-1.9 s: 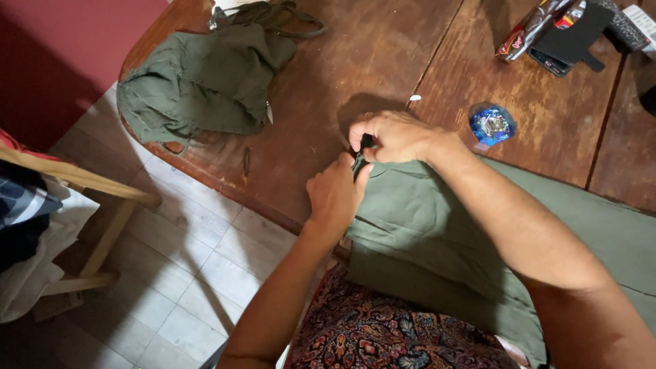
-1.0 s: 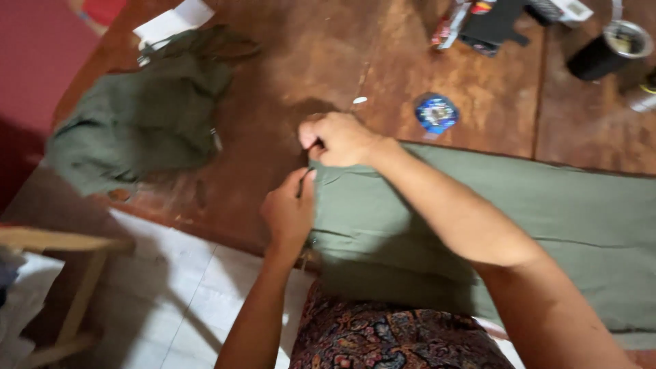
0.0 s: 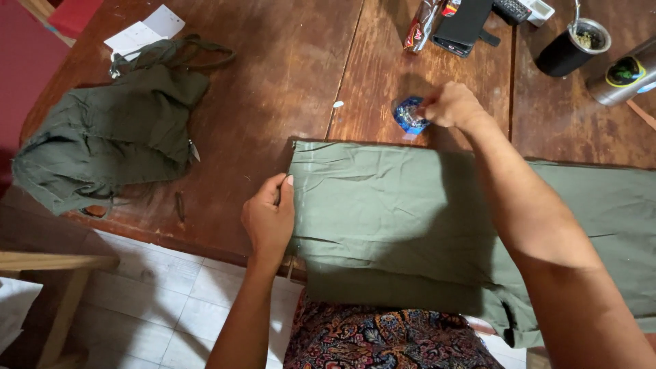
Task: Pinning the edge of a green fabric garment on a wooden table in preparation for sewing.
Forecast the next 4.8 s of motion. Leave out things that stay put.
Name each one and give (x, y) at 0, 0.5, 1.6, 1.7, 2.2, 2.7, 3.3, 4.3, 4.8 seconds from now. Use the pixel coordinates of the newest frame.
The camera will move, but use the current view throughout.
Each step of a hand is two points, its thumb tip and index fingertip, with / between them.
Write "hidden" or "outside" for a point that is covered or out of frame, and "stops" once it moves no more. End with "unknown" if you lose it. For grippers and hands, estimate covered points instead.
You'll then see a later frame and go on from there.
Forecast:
long green trousers: (472, 236) (468, 233) (445, 241) (444, 241) (442, 243) (446, 240) stops
small sewing pin: hidden (426, 112) (295, 173) (294, 174) (292, 175) (291, 170) stops
right hand: (416, 113)/(419, 110) (426, 109)/(427, 103) (300, 176)/(302, 178) (299, 176)/(302, 178) (298, 178)/(304, 180) (293, 171)/(291, 163) (293, 161)/(297, 154) stops

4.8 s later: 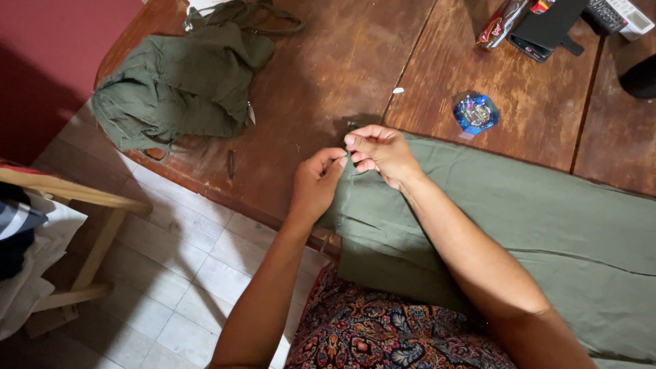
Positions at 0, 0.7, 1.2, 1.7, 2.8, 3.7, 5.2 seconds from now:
long green trousers: (497, 246) (496, 247) (497, 247) (497, 246) (498, 247) (497, 246) (548, 249)
left hand: (343, 161)/(347, 155) (344, 162)/(347, 157) (344, 162)/(348, 157) (344, 172)/(341, 164) (338, 169)/(334, 164) (340, 169)/(343, 160) (348, 165)/(345, 173)
right hand: (346, 137)/(351, 138) (352, 139)/(348, 137) (352, 140)/(352, 142) (352, 143)/(353, 146) (349, 150)/(351, 154) (347, 143)/(353, 149) (486, 101)/(460, 96)

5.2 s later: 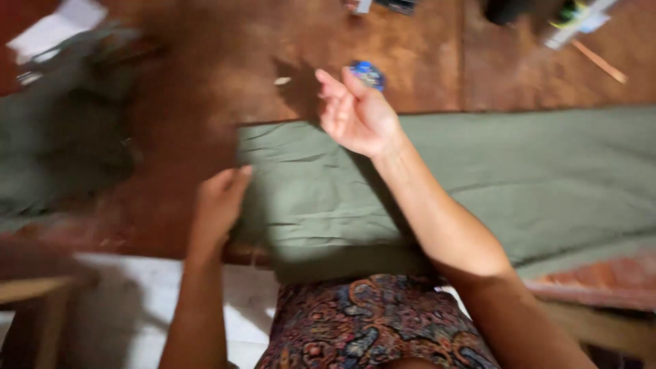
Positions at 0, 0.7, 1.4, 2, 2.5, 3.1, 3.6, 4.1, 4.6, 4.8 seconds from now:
long green trousers: (451, 190) (483, 188) (462, 227) (452, 218) (427, 204) (404, 211) (401, 220) stops
pink-headed sewing pin: hidden hidden hidden hidden hidden (296, 88) (242, 171) (246, 166) (241, 171) (250, 172)
left hand: (247, 172)/(250, 180) (237, 157)/(250, 160) (293, 295)/(301, 296) (285, 261)/(279, 266) (279, 237)/(278, 225) (284, 203)/(265, 201) (281, 199)/(267, 192) (280, 201)/(267, 187) stops
right hand: (346, 71)/(320, 73) (434, 248)/(422, 192) (521, 291)/(500, 274) (302, 159)/(315, 151) (351, 72)/(355, 70) (307, 95)/(301, 92) (268, 191)/(256, 187) (270, 189)/(265, 179) (267, 187)/(252, 186) (270, 186)/(265, 183)

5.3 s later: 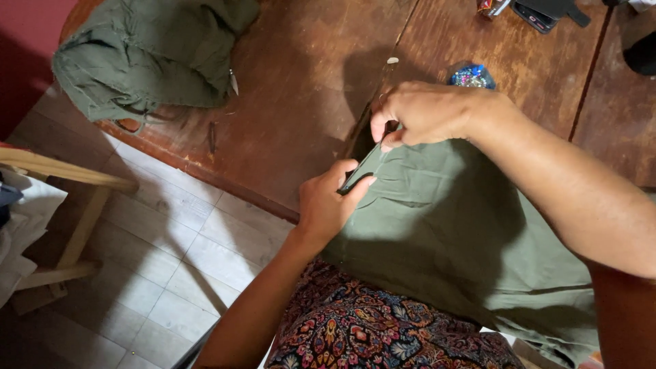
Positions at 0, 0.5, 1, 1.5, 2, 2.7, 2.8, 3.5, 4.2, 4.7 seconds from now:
long green trousers: (497, 241) (500, 242) (497, 242) (502, 244) (507, 245) (506, 243) (506, 242) (510, 247) stops
left hand: (370, 181)/(356, 163) (365, 176)/(360, 164) (366, 177)/(361, 168) (371, 188)/(358, 176) (386, 164)/(362, 163) (365, 161)/(364, 153) stops
right hand: (381, 151)/(377, 141) (385, 154)/(375, 146) (378, 154)/(371, 147) (375, 152)/(365, 147) (377, 150)/(367, 146) (374, 140)/(363, 135) (375, 132)/(362, 129) (386, 138)/(388, 128) (382, 147)/(386, 145) (383, 157)/(382, 153)

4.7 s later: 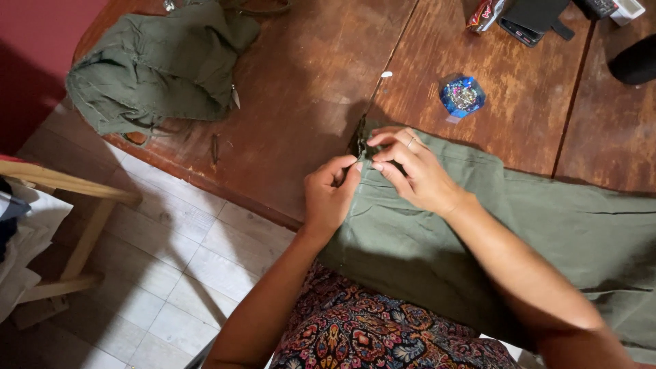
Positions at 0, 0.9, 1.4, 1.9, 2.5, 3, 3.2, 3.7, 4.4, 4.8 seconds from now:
right hand: (374, 162)/(373, 159) (372, 184)/(385, 177) (372, 168)/(380, 164) (375, 161)/(378, 155) (378, 156)/(380, 157) (376, 160)/(376, 158) (375, 162)/(377, 156) (368, 167)/(370, 162) (371, 161)/(375, 156) (370, 168)/(373, 162)

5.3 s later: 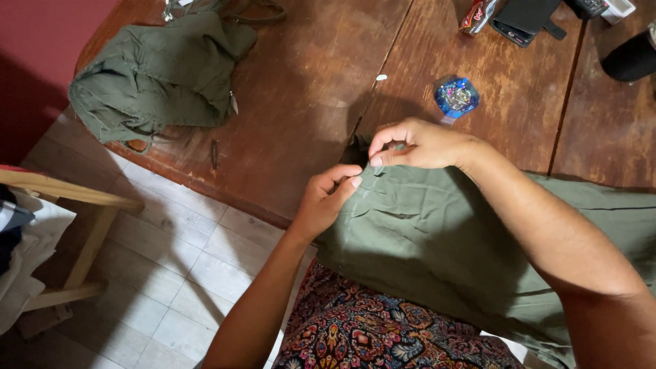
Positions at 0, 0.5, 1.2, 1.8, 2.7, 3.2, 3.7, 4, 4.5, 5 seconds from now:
long green trousers: (494, 249) (496, 249) (500, 250) (510, 252) (535, 250) (536, 251) (534, 253) (527, 255) stops
left hand: (359, 178)/(363, 168) (357, 186)/(361, 175) (396, 175)/(380, 170) (392, 179)/(390, 171) (415, 208)/(423, 209) (413, 204)/(415, 204) (416, 222)/(419, 218) (420, 248)/(422, 243) (413, 230)/(410, 228) (396, 214)/(383, 209)
right hand: (373, 164)/(369, 161) (381, 160)/(385, 154) (397, 162)/(398, 155) (426, 171)/(436, 162) (458, 198)/(459, 193) (457, 193)/(461, 188) (452, 192)/(450, 196) (448, 210)/(443, 197) (416, 172)/(415, 169) (413, 195)/(406, 191)

